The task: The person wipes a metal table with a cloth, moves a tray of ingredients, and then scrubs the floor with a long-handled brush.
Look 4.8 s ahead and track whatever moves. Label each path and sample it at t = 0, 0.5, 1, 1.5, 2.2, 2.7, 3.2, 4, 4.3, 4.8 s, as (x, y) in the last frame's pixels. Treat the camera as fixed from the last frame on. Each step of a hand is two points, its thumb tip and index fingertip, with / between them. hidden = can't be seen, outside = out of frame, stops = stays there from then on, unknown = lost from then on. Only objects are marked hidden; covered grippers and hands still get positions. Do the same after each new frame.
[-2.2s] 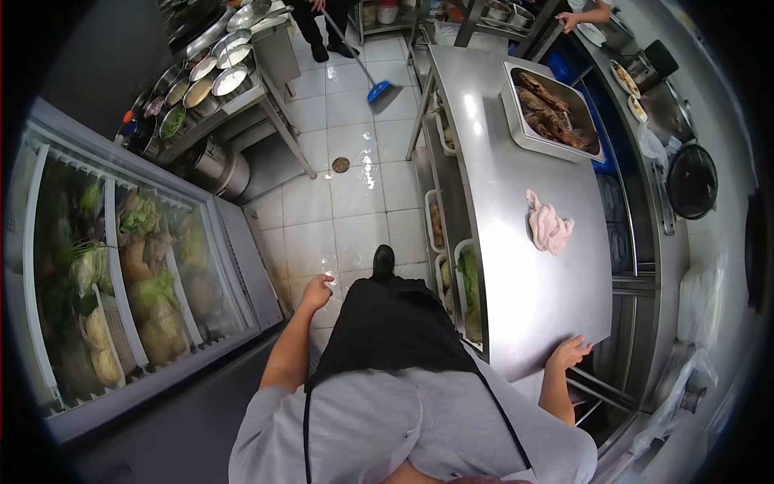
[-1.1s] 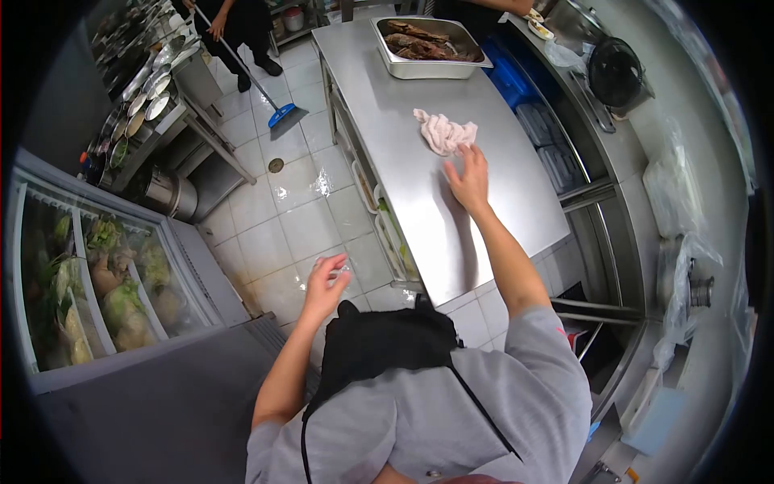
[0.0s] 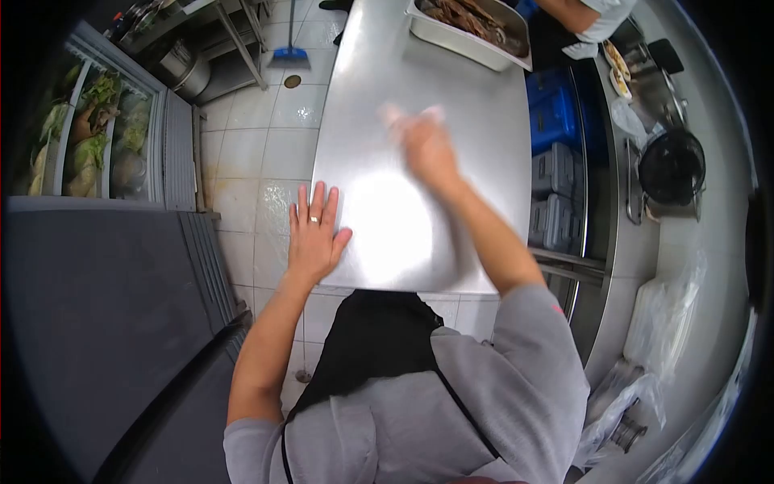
pale pink cloth: (414, 123) (445, 274) (422, 311) (519, 250) (533, 262) (536, 261) (535, 265) (357, 151) (352, 154) (352, 141)
left hand: (348, 231)/(335, 191) (340, 247)/(326, 221) (352, 379)/(339, 370) (393, 345)/(373, 335) (430, 296)/(389, 286) (434, 292)/(395, 288) (433, 294)/(396, 287) (381, 317)/(369, 301) (319, 354)/(319, 343) (268, 314)/(269, 300)
right hand: (408, 138)/(403, 124) (445, 279)/(438, 265) (422, 312)/(411, 305) (505, 263)/(501, 251) (519, 290)/(517, 282) (520, 291)/(518, 282) (516, 290)/(513, 280) (370, 159)/(357, 142) (371, 160)/(359, 141) (376, 157)/(361, 137)

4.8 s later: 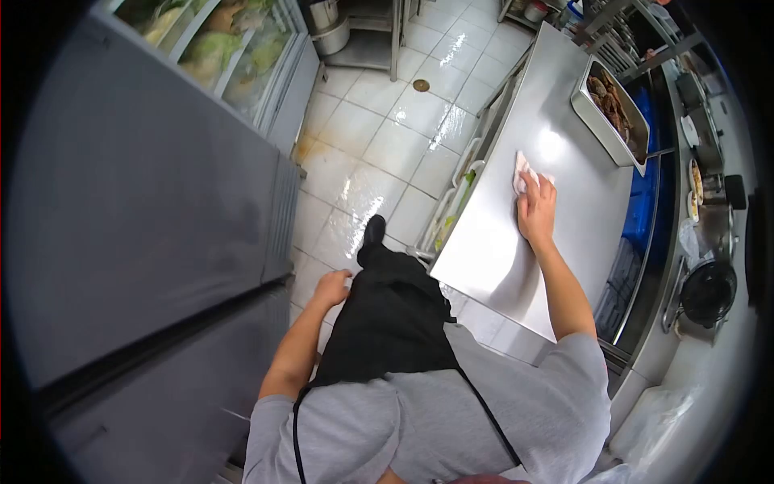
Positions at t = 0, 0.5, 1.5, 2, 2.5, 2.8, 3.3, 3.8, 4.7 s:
pale pink cloth: (526, 175) (527, 177) (552, 72) (552, 80) (552, 99) (551, 102) (559, 96) stops
left hand: (344, 289)/(350, 276) (305, 206)/(317, 202) (372, 70)/(376, 73) (432, 30)/(439, 34) (491, 30)/(495, 37) (485, 16)/(488, 22) (519, 12)/(519, 14) outside outside
right hand: (528, 196)/(525, 175) (529, 192)/(528, 166) (547, 67)/(554, 59) (550, 65)/(556, 58) (553, 72)/(564, 72) (554, 74)/(565, 77) (562, 68)/(578, 72) (572, 18)/(580, 20) (551, 10)/(546, 15)

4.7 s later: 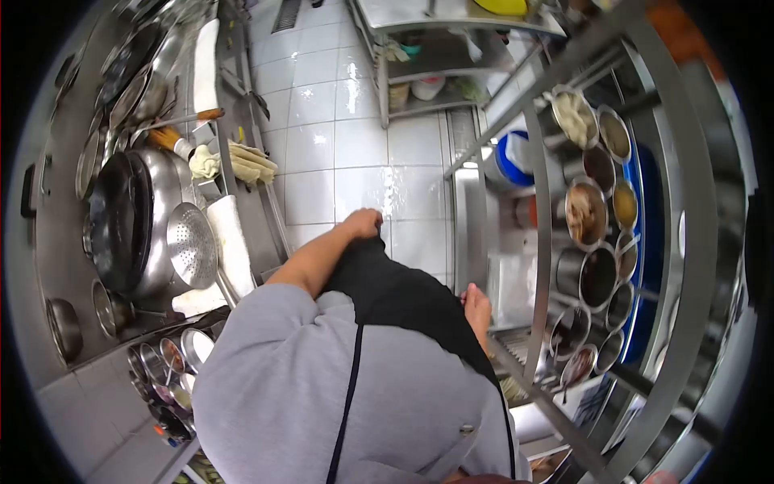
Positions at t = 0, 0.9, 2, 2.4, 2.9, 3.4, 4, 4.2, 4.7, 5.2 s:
left hand: (372, 232)/(379, 226) (321, 214)/(322, 204) (368, 321)/(363, 316) (365, 326)/(360, 322) (358, 321)/(350, 313) (334, 298)/(329, 292) (335, 325)/(341, 321) (349, 342)/(354, 341) (351, 356)/(351, 353) (387, 348)/(380, 348)
right hand: (472, 287)/(466, 296) (438, 162)/(438, 168) (334, 185)/(340, 180) (350, 176)/(353, 174) (349, 178)/(352, 176) (375, 157)/(382, 159) (333, 199)/(359, 193) (246, 288)/(270, 290) (224, 336)/(236, 331) (365, 187)/(368, 179)

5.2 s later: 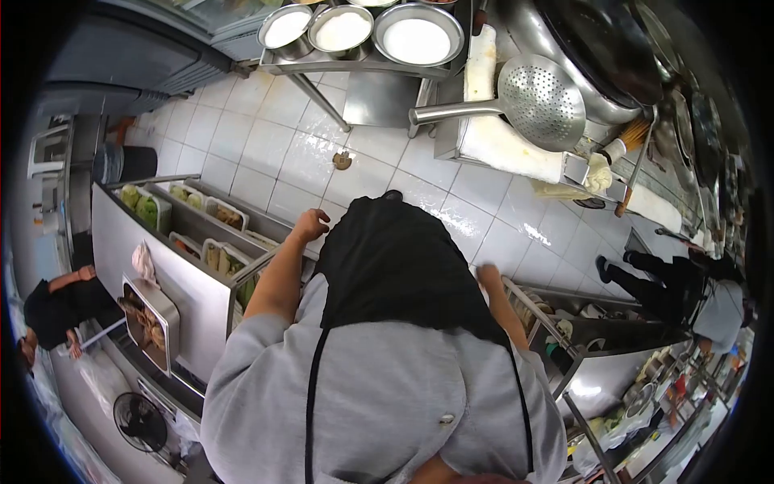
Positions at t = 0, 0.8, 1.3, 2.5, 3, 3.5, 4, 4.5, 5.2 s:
steel tray stand with ingredient bowls: (357, 18) (357, 18) (357, 18) outside outside outside outside stops
left hand: (325, 230)/(326, 220) (327, 169)/(332, 164) (257, 68)/(271, 69) (268, 46)/(282, 46) (278, 32)/(292, 33) (278, 30)/(294, 32) (267, 185)/(275, 180) (298, 112)/(307, 107) (317, 136)/(320, 134)
right hand: (475, 267)/(480, 272) (431, 185)/(427, 193) (378, 68)/(375, 75) (419, 62)/(417, 65) (429, 42)/(417, 48) (433, 44)/(404, 50) (424, 230)/(425, 234) (418, 179)/(412, 201) (419, 268)/(415, 274)

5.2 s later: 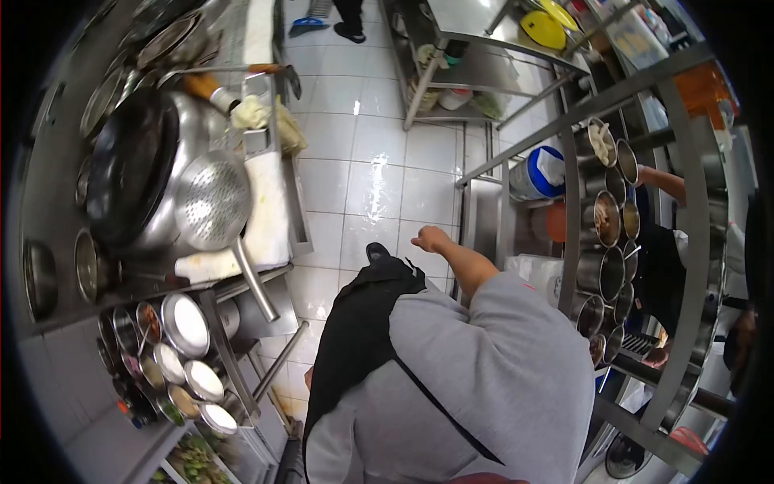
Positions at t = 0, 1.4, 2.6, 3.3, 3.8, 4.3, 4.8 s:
left hand: (324, 366)/(322, 362) (361, 345)/(383, 347) (532, 163)/(528, 164) (569, 116)/(571, 125) unknown
right hand: (411, 241)/(421, 241) (430, 378)/(425, 386) (494, 309)/(481, 311) (647, 420)/(639, 423) unknown

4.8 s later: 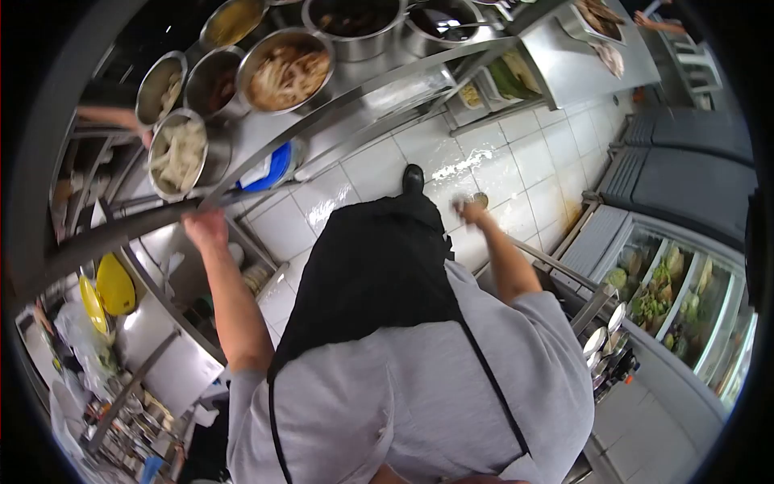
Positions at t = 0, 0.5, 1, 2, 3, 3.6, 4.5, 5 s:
left hand: (185, 206)/(193, 193) (184, 195)/(192, 191) (183, 195)/(188, 184) (274, 229)/(280, 229) (445, 186)/(440, 176) (521, 174)/(515, 163) (573, 207)/(567, 207) (609, 213)/(604, 214)
right hand: (464, 205)/(464, 206) (464, 180)/(464, 185) (632, 17)/outside (471, 123)/(471, 123) (533, 119)/(534, 115) (547, 137)/(550, 126) (544, 132)/(540, 122) (559, 152)/(548, 139)

